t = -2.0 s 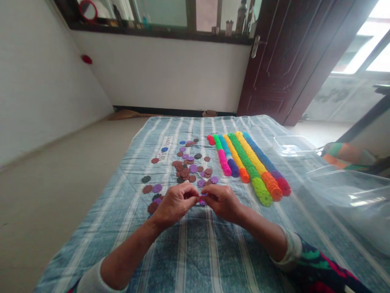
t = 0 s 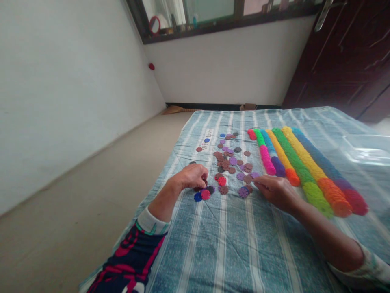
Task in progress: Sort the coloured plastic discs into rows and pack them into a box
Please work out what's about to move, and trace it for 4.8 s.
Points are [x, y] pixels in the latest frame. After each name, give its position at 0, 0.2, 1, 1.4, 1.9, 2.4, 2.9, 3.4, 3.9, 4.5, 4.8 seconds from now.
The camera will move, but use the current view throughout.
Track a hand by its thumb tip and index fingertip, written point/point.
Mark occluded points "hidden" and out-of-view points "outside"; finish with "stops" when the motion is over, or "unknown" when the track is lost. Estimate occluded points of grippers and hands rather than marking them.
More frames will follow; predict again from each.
red plastic disc: hidden [202, 181] [213, 169] [211, 167] [212, 171] [214, 175] [208, 174] [208, 174] [208, 174] [212, 175] [214, 175]
left hand: [203, 187]/[205, 186] [199, 182]/[201, 183] [215, 173]/[214, 172] [215, 169]/[213, 170] [221, 178]/[221, 179] [218, 179]/[214, 180] [218, 160]/[218, 162] [209, 159]/[210, 163] [209, 168]/[209, 169] [210, 175]/[208, 174] [212, 173]/[213, 175]
right hand: [257, 183]/[257, 189] [257, 183]/[256, 188] [256, 183]/[256, 189] [250, 183]/[251, 186] [249, 184]/[249, 186] [259, 193]/[260, 202] [260, 197]/[260, 207] stops

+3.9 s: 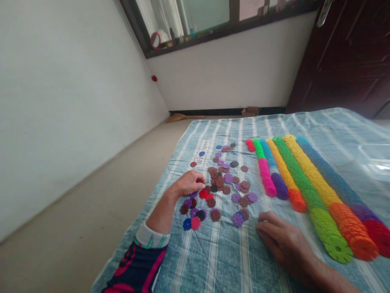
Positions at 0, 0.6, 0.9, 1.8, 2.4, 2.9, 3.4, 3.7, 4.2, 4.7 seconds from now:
red plastic disc: [204, 194] [206, 196] [208, 197] [210, 198] [215, 192] [235, 160] [250, 145] [249, 145] [250, 145] [251, 148]
red plastic disc: [209, 197] [209, 197] [209, 197] [211, 200] [216, 194] [237, 161] [251, 146] [250, 145] [250, 145] [251, 149]
left hand: [203, 188]/[204, 189] [204, 197]/[201, 196] [206, 196]/[207, 197] [206, 200]/[209, 201] [212, 193]/[215, 198] [232, 160]/[237, 161] [247, 145]/[252, 145] [245, 145]/[249, 144] [247, 147]/[247, 145] [218, 168]/[219, 169]
right hand: [262, 230]/[259, 238] [262, 227]/[260, 238] [262, 229]/[260, 239] [262, 229]/[260, 239] [260, 226]/[260, 238] [258, 224]/[259, 235] [254, 222]/[257, 232] [255, 222]/[256, 232] [257, 223]/[257, 234] [259, 225]/[260, 238]

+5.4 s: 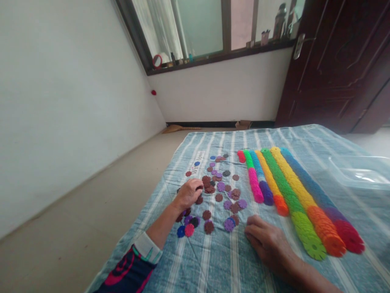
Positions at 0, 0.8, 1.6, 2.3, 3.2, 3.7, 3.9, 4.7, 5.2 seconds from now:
black plastic disc: [200, 190] [199, 188] [198, 189] [211, 184] [223, 175] [226, 173] [227, 173] [229, 173] [233, 167]
black plastic disc: [227, 173] [227, 173] [227, 173] [227, 173] [227, 173] [227, 173] [227, 173] [230, 174] [233, 168]
left hand: [201, 190]/[205, 189] [199, 189]/[202, 187] [199, 190]/[202, 188] [211, 188]/[210, 188] [221, 176]/[221, 177] [227, 171]/[226, 172] [226, 174]/[227, 172] [228, 173]/[230, 176] [232, 166]/[235, 168]

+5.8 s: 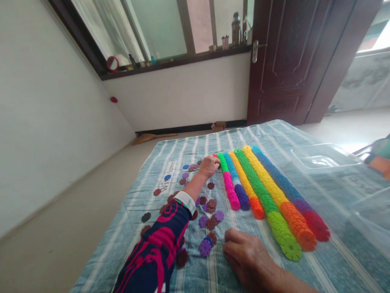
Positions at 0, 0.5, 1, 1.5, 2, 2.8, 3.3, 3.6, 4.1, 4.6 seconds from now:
black plastic disc: [199, 164] [199, 164] [199, 164] [199, 164] [200, 164] [217, 165] [217, 166] [217, 165] [218, 170] [218, 170]
left hand: [217, 165]/[220, 166] [215, 166]/[215, 165] [211, 167]/[212, 166] [189, 165]/[192, 166] [199, 166]/[199, 166] [215, 167]/[216, 166] [217, 168]/[215, 166] [217, 168]/[215, 167] [210, 166]/[209, 166] [151, 199]/[151, 204]

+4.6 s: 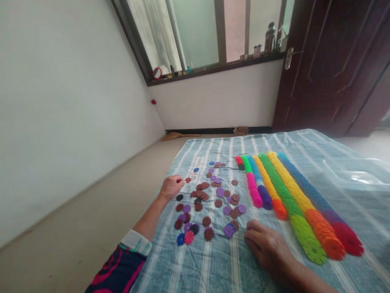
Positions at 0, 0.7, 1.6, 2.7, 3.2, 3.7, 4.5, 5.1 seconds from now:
black plastic disc: [180, 197] [181, 197] [198, 204] [242, 164] [242, 164] [242, 169] stops
left hand: [184, 182]/[183, 185] [182, 201]/[182, 200] [197, 205]/[199, 204] [240, 165]/[243, 167] [239, 166]/[239, 165] [231, 167]/[232, 169] [185, 214]/[185, 216] [185, 220]/[188, 218]

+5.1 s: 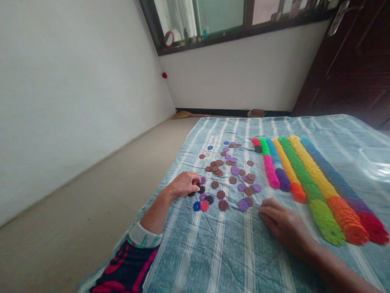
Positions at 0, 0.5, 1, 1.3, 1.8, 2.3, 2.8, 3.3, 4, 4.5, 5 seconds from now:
black plastic disc: [202, 190] [202, 189] [209, 196] [209, 201] [209, 201] [224, 177] [225, 169] [256, 146] stops
black plastic disc: [210, 199] [210, 199] [210, 199] [210, 203] [209, 202] [224, 177] [226, 169] [257, 147] stops
left hand: [197, 189]/[200, 188] [199, 192]/[201, 192] [208, 196]/[205, 195] [208, 201]/[207, 201] [205, 206]/[205, 202] [221, 179]/[221, 180] [223, 167]/[225, 172] [253, 147]/[256, 148] [255, 147]/[256, 145] stops

